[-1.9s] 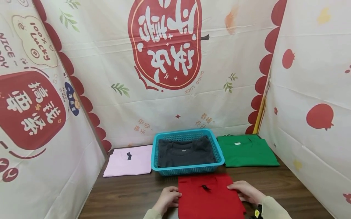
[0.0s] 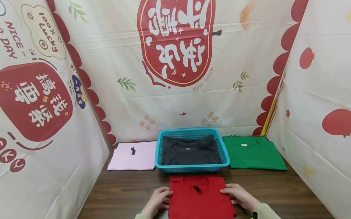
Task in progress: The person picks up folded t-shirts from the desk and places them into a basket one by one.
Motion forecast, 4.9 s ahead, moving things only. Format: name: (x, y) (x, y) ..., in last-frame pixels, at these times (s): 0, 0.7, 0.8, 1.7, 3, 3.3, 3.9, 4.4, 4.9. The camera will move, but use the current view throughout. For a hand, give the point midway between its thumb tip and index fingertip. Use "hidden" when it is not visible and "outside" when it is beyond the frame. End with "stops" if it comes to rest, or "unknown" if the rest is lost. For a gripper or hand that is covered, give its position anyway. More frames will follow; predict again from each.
red folded t-shirt: (200, 198) (200, 197) (200, 197) (199, 197) (199, 195) (199, 194) (197, 191) (196, 187) (195, 181)
left hand: (179, 192) (179, 193) (178, 193) (176, 192) (174, 188) (174, 187) (172, 184) (171, 180) (171, 174)
right hand: (225, 191) (225, 190) (225, 190) (225, 189) (226, 185) (227, 184) (225, 181) (224, 176) (223, 170)

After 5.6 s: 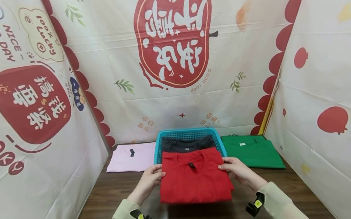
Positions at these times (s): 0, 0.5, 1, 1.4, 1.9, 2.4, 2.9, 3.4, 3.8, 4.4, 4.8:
red folded t-shirt: (195, 176) (194, 172) (194, 167) (194, 163) (193, 159) (194, 156) (193, 153) (192, 151) (192, 149) (191, 147) (191, 146)
left hand: (171, 169) (171, 165) (171, 161) (171, 158) (171, 154) (172, 150) (172, 147) (171, 145) (172, 144) stops
right hand: (222, 164) (222, 161) (220, 157) (220, 152) (220, 149) (220, 146) (219, 143) (218, 141) (217, 140) (216, 137) (215, 135)

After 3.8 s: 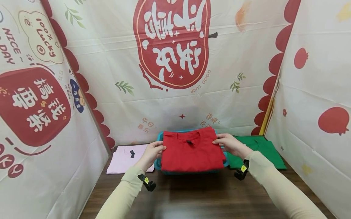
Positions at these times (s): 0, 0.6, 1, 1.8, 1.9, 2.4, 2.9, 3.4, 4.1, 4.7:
right hand: (217, 141) (216, 138) (216, 136) (215, 133) (214, 133) (213, 134) (213, 137) (213, 139) (212, 141) (211, 143)

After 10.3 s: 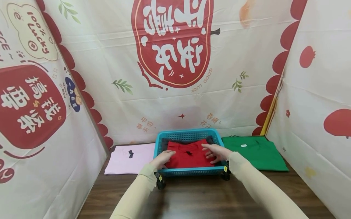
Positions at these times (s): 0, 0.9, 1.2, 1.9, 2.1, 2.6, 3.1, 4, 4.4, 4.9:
pink folded t-shirt: (130, 159) (130, 159) (130, 159) (130, 159) (130, 159) (130, 159) (129, 159) (129, 158) (129, 159) (128, 166)
left hand: (180, 153) (166, 144) (143, 146) (125, 164) (125, 166) (125, 169) (125, 169) (127, 172) (126, 174) (125, 180)
right hand: (208, 148) (194, 144) (164, 153) (150, 181) (152, 181) (153, 182) (154, 180) (153, 181) (153, 182) (153, 187)

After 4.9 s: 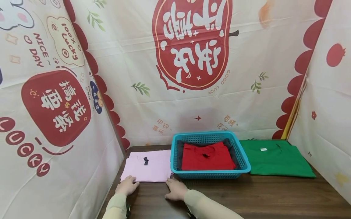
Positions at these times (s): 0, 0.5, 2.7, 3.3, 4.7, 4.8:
pink folded t-shirt: (147, 166) (146, 174) (145, 199) (144, 198) (146, 199) (147, 199)
left hand: (142, 181) (140, 189) (130, 206) (132, 195) (137, 198) (138, 199)
right hand: (170, 189) (170, 198) (168, 211) (164, 207) unknown

